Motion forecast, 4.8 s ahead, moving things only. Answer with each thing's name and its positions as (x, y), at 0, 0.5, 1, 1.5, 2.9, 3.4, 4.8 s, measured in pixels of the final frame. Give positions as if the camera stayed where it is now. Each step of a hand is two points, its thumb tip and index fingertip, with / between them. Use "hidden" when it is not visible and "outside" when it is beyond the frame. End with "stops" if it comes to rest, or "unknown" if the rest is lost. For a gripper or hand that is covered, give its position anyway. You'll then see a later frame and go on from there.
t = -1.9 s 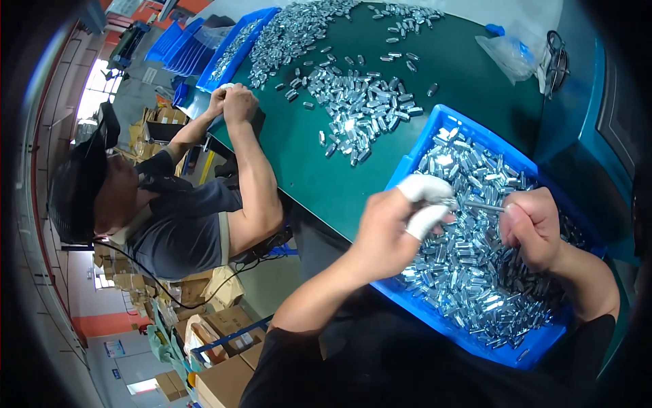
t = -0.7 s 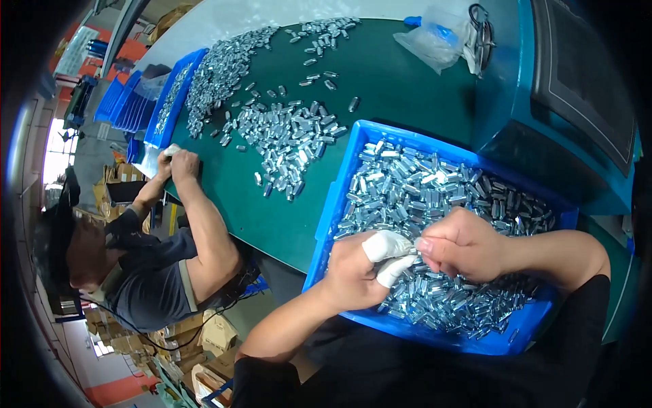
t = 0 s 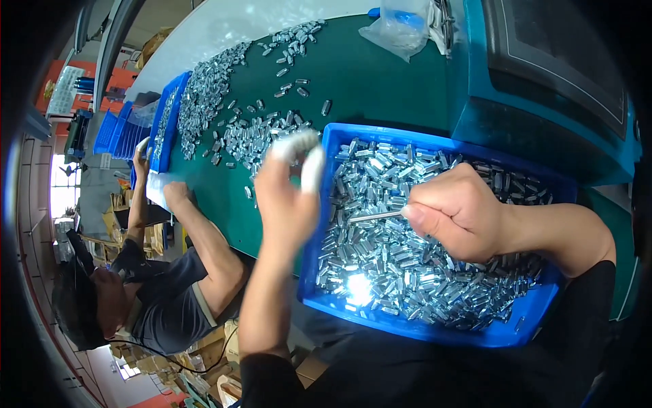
thin steel rod tool: (379, 216) (378, 205) (385, 212) (401, 236) (388, 199) (398, 201) (417, 220)
small silver metal sleeve: hidden (307, 125) (357, 220) (391, 238) hidden hidden hidden
small silver metal sleeve: hidden hidden hidden hidden (272, 197) (369, 210) (396, 231)
left hand: (327, 157)/(314, 137) (305, 131)/(306, 125) (358, 224)/(351, 214) (394, 245)/(387, 236) (274, 211)/(267, 196) (375, 218)/(369, 206) (401, 236)/(393, 222)
right hand: (412, 210)/(432, 231) (407, 206)/(426, 225) (409, 202)/(427, 220) (403, 234)/(426, 251) (413, 188)/(433, 218) (418, 191)/(438, 216) (416, 213)/(444, 241)

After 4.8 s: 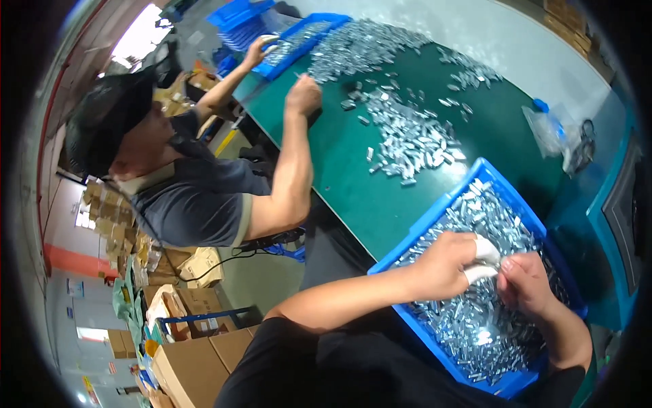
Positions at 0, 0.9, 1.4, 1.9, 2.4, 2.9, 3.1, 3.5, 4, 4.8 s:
thin steel rod tool: (499, 265) (511, 232) (508, 232) (496, 241) (496, 238) (495, 264) (500, 262) (516, 231) (499, 238) (505, 237)
small silver metal sleeve: hidden (404, 191) (494, 223) (478, 232) (477, 229) (487, 262) (494, 259) hidden hidden hidden
small silver metal sleeve: hidden hidden hidden hidden hidden hidden hidden hidden (367, 168) (485, 226)
left hand: (490, 269)/(493, 255) (400, 193)/(402, 185) (491, 227)/(497, 215) (476, 236)/(486, 229) (472, 237)/(484, 223) (488, 267)/(486, 259) (492, 267)/(495, 256) (480, 249)/(481, 236) (368, 174)/(363, 159) (484, 233)/(489, 215)
right hand: (504, 259)/(505, 291) (525, 234)/(520, 265) (521, 234)/(518, 262) (515, 242)/(512, 268) (514, 243)/(509, 263) (498, 268)/(498, 284) (504, 258)/(503, 286) (529, 240)/(525, 270) (520, 242)/(513, 270) (524, 239)/(520, 266)

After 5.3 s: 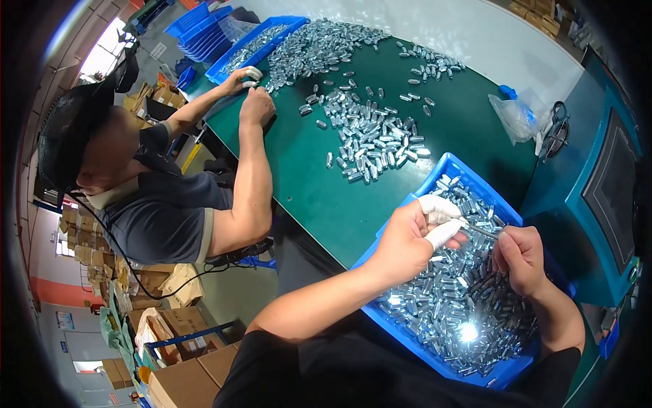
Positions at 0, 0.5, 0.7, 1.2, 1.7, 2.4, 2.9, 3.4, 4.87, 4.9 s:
thin steel rod tool: (483, 233) (473, 258) (477, 259) (481, 246) (484, 226) (479, 239) (469, 253) (473, 263) (487, 226) (487, 225)
small silver metal sleeve: (458, 222) (463, 255) (469, 259) (460, 239) hidden hidden hidden hidden hidden hidden
small silver metal sleeve: hidden hidden hidden hidden hidden (432, 216) (454, 247) (466, 264) hidden hidden
left hand: (457, 224)/(461, 207) (465, 256)/(466, 248) (461, 265)/(463, 258) (457, 239)/(455, 236) (359, 196)/(363, 184) (421, 216)/(432, 209) (458, 252)/(457, 240) (465, 269)/(465, 262) (457, 226)/(458, 214) (460, 227)/(460, 216)
right hand: (502, 234)/(502, 262) (482, 257)/(487, 267) (484, 254)/(487, 287) (498, 247)/(501, 269) (506, 229)/(501, 259) (503, 240)/(501, 270) (479, 258)/(493, 268) (478, 256)/(483, 292) (501, 236)/(500, 265) (500, 235)/(500, 263)

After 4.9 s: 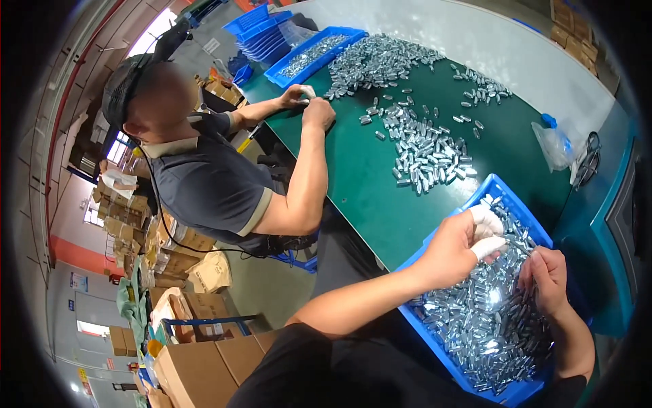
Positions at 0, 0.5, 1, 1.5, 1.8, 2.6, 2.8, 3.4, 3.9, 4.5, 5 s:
thin steel rod tool: (523, 244) (511, 275) (512, 269) (506, 257) (515, 261) (509, 277) (513, 279) (510, 279) (512, 257) (509, 267) (503, 265)
small silver metal sleeve: (503, 236) (500, 272) (499, 261) hidden hidden hidden hidden hidden hidden hidden hidden
small silver metal sleeve: hidden hidden hidden (404, 182) (472, 224) (497, 274) (502, 279) (502, 280) hidden hidden hidden
small silver metal sleeve: hidden hidden hidden hidden hidden hidden hidden hidden (397, 173) (477, 243) (482, 257)
left hand: (500, 241)/(501, 232) (506, 279)/(504, 271) (493, 265)/(492, 258) (405, 186)/(403, 177) (470, 230)/(471, 217) (505, 281)/(500, 270) (500, 285)/(501, 277) (496, 287)/(501, 275) (402, 175)/(394, 167) (471, 248)/(474, 236) (481, 262)/(491, 253)
right hand: (534, 253)/(531, 281) (519, 272)/(522, 301) (524, 268)/(526, 294) (523, 259)/(523, 287) (529, 260)/(529, 290) (513, 277)/(515, 296) (516, 274)/(516, 304) (514, 276)/(519, 304) (527, 256)/(527, 288) (526, 267)/(525, 294) (521, 266)/(522, 293)

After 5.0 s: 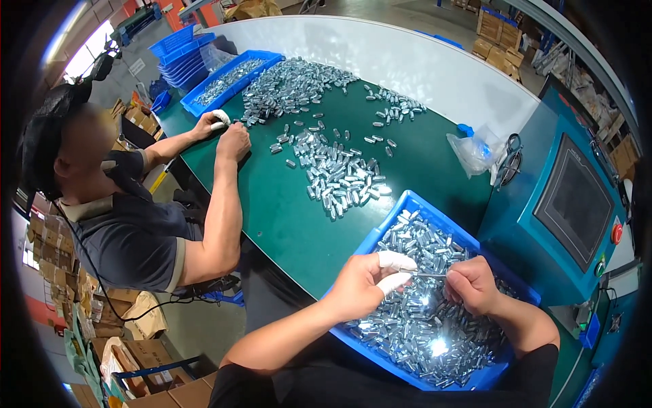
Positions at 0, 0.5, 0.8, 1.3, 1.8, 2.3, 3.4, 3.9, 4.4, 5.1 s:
thin steel rod tool: (430, 274) (430, 287) (432, 294) (432, 286) (439, 269) (436, 278) (426, 279) (421, 288) (424, 301) (435, 266)
small silver metal sleeve: (406, 271) (416, 284) (423, 294) (422, 287) hidden hidden hidden hidden hidden hidden
small silver metal sleeve: hidden hidden hidden hidden hidden (382, 240) (403, 273) (405, 286) (415, 303) hidden
left hand: (407, 276)/(415, 266) (415, 289)/(420, 282) (422, 299)/(423, 290) (421, 289)/(422, 280) (342, 213)/(340, 202) (379, 243)/(375, 230) (398, 274)/(403, 263) (404, 289)/(410, 281) (414, 306)/(417, 298) (391, 274)/(391, 262)
right hand: (449, 272)/(456, 295) (437, 291)/(444, 295) (435, 289)/(443, 315) (438, 279)/(435, 310) (460, 271)/(453, 297) (454, 278)/(451, 304) (444, 280)/(443, 299) (437, 285)/(439, 303) (429, 294)/(436, 321) (454, 267)/(452, 294)

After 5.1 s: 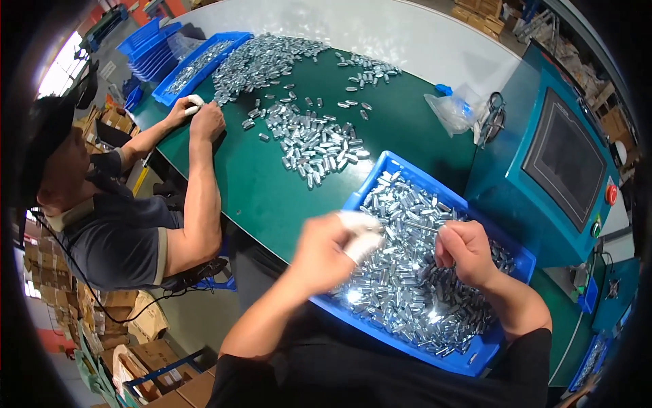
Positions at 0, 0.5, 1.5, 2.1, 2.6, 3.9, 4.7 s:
thin steel rod tool: (422, 226) (414, 232) (415, 254) (426, 257) (428, 231) (416, 241) (409, 243)
small silver metal sleeve: hidden (305, 186) (405, 252) (414, 259) hidden hidden hidden
left hand: (376, 239)/(374, 226) (303, 189)/(302, 182) (408, 256)/(408, 250) (415, 264)/(417, 252) (393, 253)/(395, 237) (328, 180)/(334, 167) (328, 180)/(339, 171)
right hand: (442, 227)/(443, 256) (435, 234)/(436, 257) (421, 255)/(428, 266) (430, 249)/(440, 276) (451, 230)/(455, 264) (441, 242)/(445, 272) (432, 245)/(437, 271)

